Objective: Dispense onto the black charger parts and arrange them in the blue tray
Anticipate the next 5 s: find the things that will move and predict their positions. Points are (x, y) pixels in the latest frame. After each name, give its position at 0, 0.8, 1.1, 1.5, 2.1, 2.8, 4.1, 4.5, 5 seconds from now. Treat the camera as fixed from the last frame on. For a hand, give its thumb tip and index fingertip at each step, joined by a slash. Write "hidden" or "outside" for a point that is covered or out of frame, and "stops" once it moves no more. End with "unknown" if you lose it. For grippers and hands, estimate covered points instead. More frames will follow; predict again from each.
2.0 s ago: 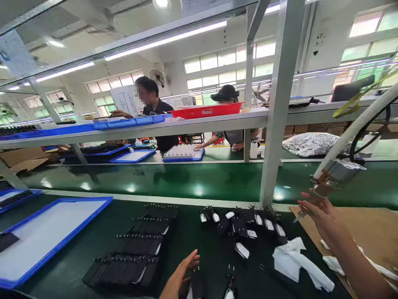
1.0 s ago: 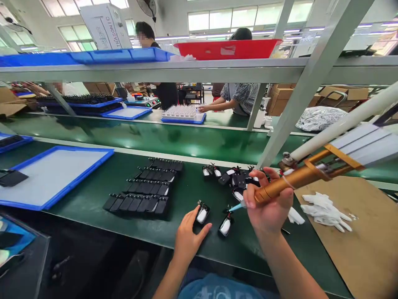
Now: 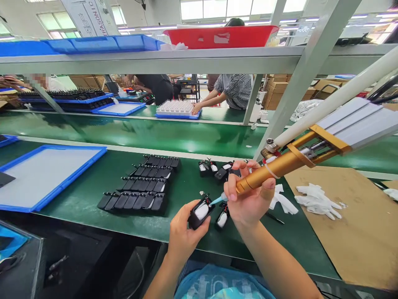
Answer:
gold glue dispenser with blue nozzle: (283, 164) (274, 165) (275, 165) (288, 171) (291, 176) (288, 178) (321, 175) (325, 174) (318, 178)
black charger with white insert: (200, 213) (205, 206) (207, 204) (182, 191) (190, 191) (190, 194) (198, 202) (197, 202) (201, 206)
left hand: (206, 216)/(201, 204) (210, 210)/(206, 195) (211, 208)/(207, 194) (174, 186)/(188, 189) (182, 192)/(195, 186) (187, 192)/(199, 191) (201, 208)/(194, 191) (200, 208)/(193, 191) (198, 212)/(196, 191)
right hand: (273, 177)/(249, 169) (267, 178)/(242, 165) (267, 177)/(242, 164) (282, 183)/(257, 168) (291, 190)/(263, 169) (290, 191)/(262, 170) (291, 179)/(300, 167) (294, 182)/(307, 168) (294, 185)/(308, 167)

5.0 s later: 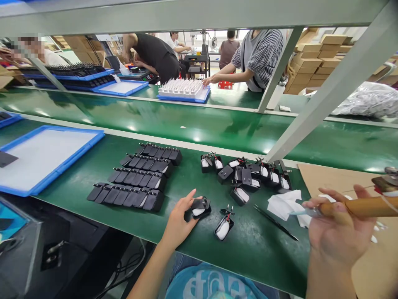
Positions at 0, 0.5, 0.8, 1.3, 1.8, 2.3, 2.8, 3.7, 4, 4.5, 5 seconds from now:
gold glue dispenser with blue nozzle: (379, 206) (383, 231) (375, 239) (379, 252) (382, 258) (371, 249) (363, 229) (390, 217) (392, 223) (397, 224) (385, 219)
black charger with white insert: (199, 208) (198, 213) (207, 229) (209, 264) (208, 280) (215, 262) (209, 239) (194, 219) (199, 219) (204, 215) (191, 217)
left hand: (196, 214)/(195, 190) (201, 219)/(192, 196) (212, 230)/(202, 201) (216, 239)/(207, 213) (212, 239)/(206, 218) (214, 237)/(207, 210) (213, 230)/(202, 198) (199, 210)/(202, 200) (199, 212)/(202, 205) (203, 212)/(201, 198) (181, 194)/(191, 193)
right hand: (331, 207)/(359, 184) (365, 249)/(318, 197) (344, 264)/(288, 199) (350, 279)/(288, 207) (352, 285)/(288, 217) (342, 272)/(287, 199) (340, 252)/(288, 189) (380, 236)/(338, 187) (388, 241)/(346, 192) (388, 242)/(348, 193) (376, 233)/(342, 189)

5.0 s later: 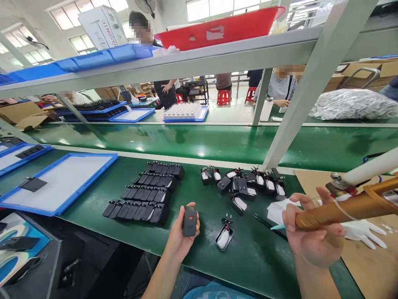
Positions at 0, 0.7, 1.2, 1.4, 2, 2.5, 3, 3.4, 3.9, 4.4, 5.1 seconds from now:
gold glue dispenser with blue nozzle: (348, 210) (337, 211) (337, 207) (335, 208) (335, 204) (328, 202) (315, 205) (316, 207) (309, 205) (304, 208) (320, 200)
black charger with white insert: (190, 221) (187, 212) (175, 172) (178, 170) stops
black charger with white insert: (224, 238) (224, 238) (224, 238) (224, 238) (224, 230) (222, 236) (223, 234) (222, 235) (224, 231) (230, 233) (214, 221)
left hand: (184, 205)/(193, 204) (186, 205)/(186, 193) (177, 183)/(178, 172) (193, 192)/(193, 179) (230, 232)/(223, 205) (224, 242)/(224, 224) (225, 238)/(223, 221) (225, 241)/(223, 225) (227, 236)/(224, 221) (237, 239)/(232, 221) (221, 225)/(220, 209)
right hand: (340, 222)/(316, 188) (338, 219)/(314, 186) (331, 215)/(313, 189) (331, 215)/(310, 190) (329, 211)/(311, 186) (310, 215)/(287, 187) (306, 223)/(273, 196) (306, 224)/(274, 206) (305, 222)/(270, 197) (303, 227)/(266, 210) (319, 222)/(282, 190)

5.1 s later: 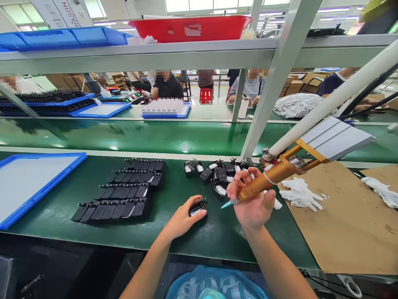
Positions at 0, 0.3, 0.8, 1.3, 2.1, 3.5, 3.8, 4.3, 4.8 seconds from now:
gold glue dispenser with blue nozzle: (275, 174) (279, 176) (283, 176) (284, 177) (281, 176) (280, 175) (280, 176) (279, 176) (264, 174)
black charger with white insert: (198, 208) (200, 209) (203, 210) (199, 213) (187, 208) hidden hidden hidden hidden
black charger with white insert: (188, 169) (188, 169) (188, 169) (188, 169) (188, 169) (187, 170) (187, 191) (192, 201) (203, 210)
left hand: (204, 212)/(203, 198) (203, 207)/(206, 202) (201, 213)/(207, 200) (204, 211)/(204, 209) (179, 200)/(190, 196) (189, 177)/(189, 163) (190, 199)/(193, 181) (190, 196)/(193, 195) (208, 215)/(205, 204)
right hand: (274, 189)/(250, 171) (277, 189)/(255, 171) (282, 189)/(259, 173) (281, 189)/(259, 172) (278, 186)/(260, 166) (277, 187)/(260, 167) (277, 187)/(261, 167) (274, 188)/(260, 167) (260, 188)/(240, 167)

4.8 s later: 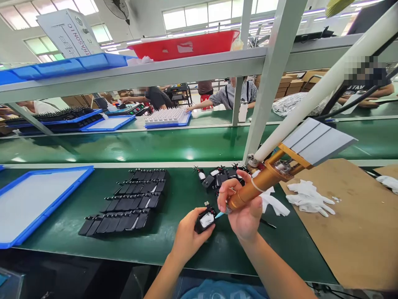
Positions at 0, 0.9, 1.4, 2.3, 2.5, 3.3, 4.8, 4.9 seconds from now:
gold glue dispenser with blue nozzle: (262, 181) (261, 181) (256, 181) (272, 179) (275, 180) (277, 182) (278, 180) (277, 177)
black charger with white insert: (206, 220) (205, 221) (213, 220) (201, 216) (203, 216) (207, 220) (184, 207) (178, 193)
left hand: (212, 225)/(208, 213) (209, 227)/(208, 212) (218, 225)/(217, 211) (207, 218)/(206, 203) (206, 216)/(212, 206) (212, 223)/(213, 214) (180, 200)/(178, 191) (183, 192)/(179, 180)
right hand: (259, 196)/(239, 175) (258, 195)/(238, 176) (251, 196)/(231, 180) (269, 194)/(250, 171) (272, 194)/(253, 172) (275, 194)/(257, 173) (272, 188)/(263, 166) (273, 188)/(263, 166)

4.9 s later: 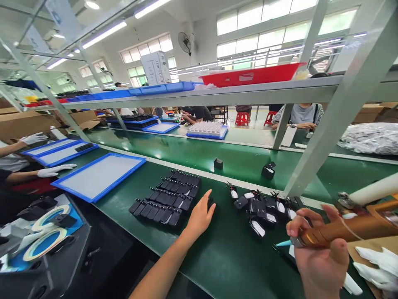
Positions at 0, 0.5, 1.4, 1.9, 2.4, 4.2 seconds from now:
gold glue dispenser with blue nozzle: (350, 228) (352, 226) (386, 255) (392, 257) (393, 257) hidden
black charger with white insert: (210, 203) (200, 177) hidden hidden hidden hidden
black charger part: (218, 164) (218, 164) (213, 160) (230, 184) (229, 186) hidden
black charger part: (268, 171) (268, 171) (268, 171) (268, 171) (239, 155) hidden
blue tray with white liner: (101, 175) (101, 175) (101, 175) (101, 175) (101, 175) (121, 183)
left hand: (214, 204)/(212, 191) (212, 182)/(208, 179) (214, 165)/(214, 159) (226, 181)/(234, 174) (232, 165)/(229, 160) (143, 191)/(143, 190)
right hand: (345, 241)/(325, 207) (339, 233)/(324, 205) (364, 254)/(342, 225) (367, 261)/(346, 227) (363, 255)/(346, 228) unknown

